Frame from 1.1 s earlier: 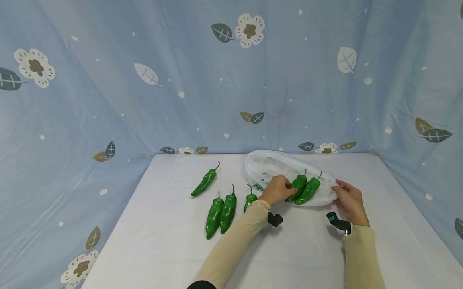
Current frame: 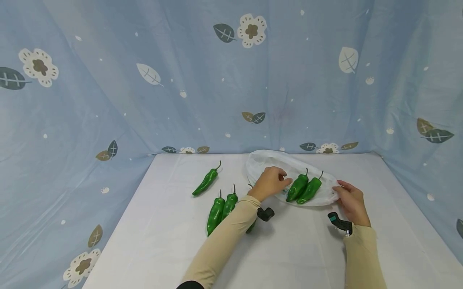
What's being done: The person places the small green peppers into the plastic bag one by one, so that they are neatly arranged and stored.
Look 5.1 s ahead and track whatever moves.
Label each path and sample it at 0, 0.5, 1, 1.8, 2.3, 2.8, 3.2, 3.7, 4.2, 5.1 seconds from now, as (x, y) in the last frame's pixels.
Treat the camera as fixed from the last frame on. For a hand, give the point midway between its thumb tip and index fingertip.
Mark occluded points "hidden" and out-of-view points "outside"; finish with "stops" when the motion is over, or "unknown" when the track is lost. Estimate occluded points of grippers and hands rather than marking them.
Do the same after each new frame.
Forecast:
left hand: (290, 180) (280, 172) (269, 167) (246, 158) (228, 154) (208, 154) (199, 158) (197, 167) (198, 174) (200, 180)

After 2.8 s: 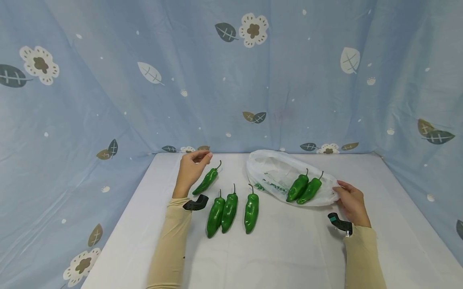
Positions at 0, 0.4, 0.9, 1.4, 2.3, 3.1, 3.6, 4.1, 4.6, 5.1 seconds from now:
left hand: (208, 154) (199, 157) (197, 167) (198, 174) (200, 180) stops

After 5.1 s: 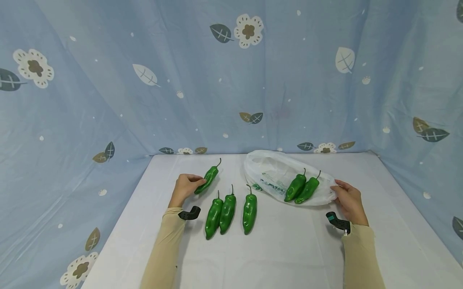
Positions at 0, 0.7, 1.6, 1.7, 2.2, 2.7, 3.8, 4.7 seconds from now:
small green pepper: (208, 178) (212, 177) (216, 174) (217, 174) (222, 172) (228, 172) (247, 170) (259, 169)
left hand: (201, 182) (204, 179) (210, 176) (210, 176) (216, 174) (222, 174) (242, 172) (253, 171)

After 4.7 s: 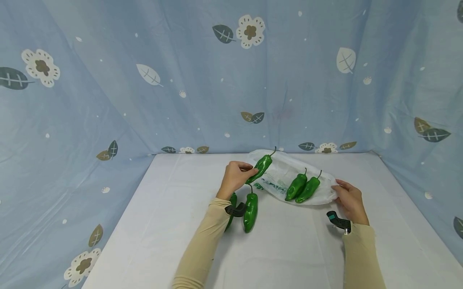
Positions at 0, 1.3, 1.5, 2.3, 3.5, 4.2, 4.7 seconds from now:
small green pepper: (260, 168) (274, 171) (277, 171) (281, 173) (285, 178) stops
left hand: (254, 170) (269, 173) (271, 174) (276, 176) (282, 181) (283, 183) (284, 184)

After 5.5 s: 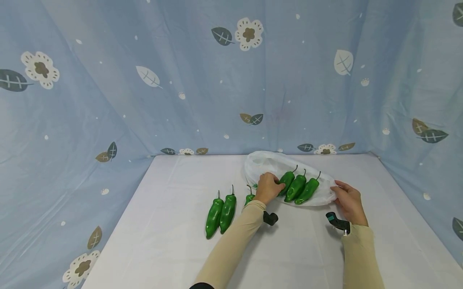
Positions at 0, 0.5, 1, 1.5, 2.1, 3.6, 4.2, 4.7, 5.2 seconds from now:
left hand: (283, 185) (282, 186) (276, 179) (266, 177) (248, 173) (208, 186) (204, 197) (204, 205) (205, 209)

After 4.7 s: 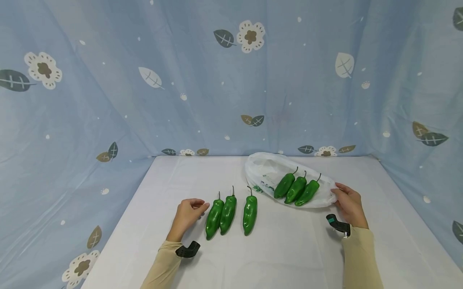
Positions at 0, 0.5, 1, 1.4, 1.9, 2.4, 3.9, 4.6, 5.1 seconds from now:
small green pepper: (214, 218) (214, 218) (214, 218) (214, 218) (214, 217) (214, 218) (210, 211) (211, 203) (213, 199)
left hand: (204, 206) (206, 210) (208, 212) (209, 213) (210, 214) (210, 214) (206, 206) (207, 199) (209, 194)

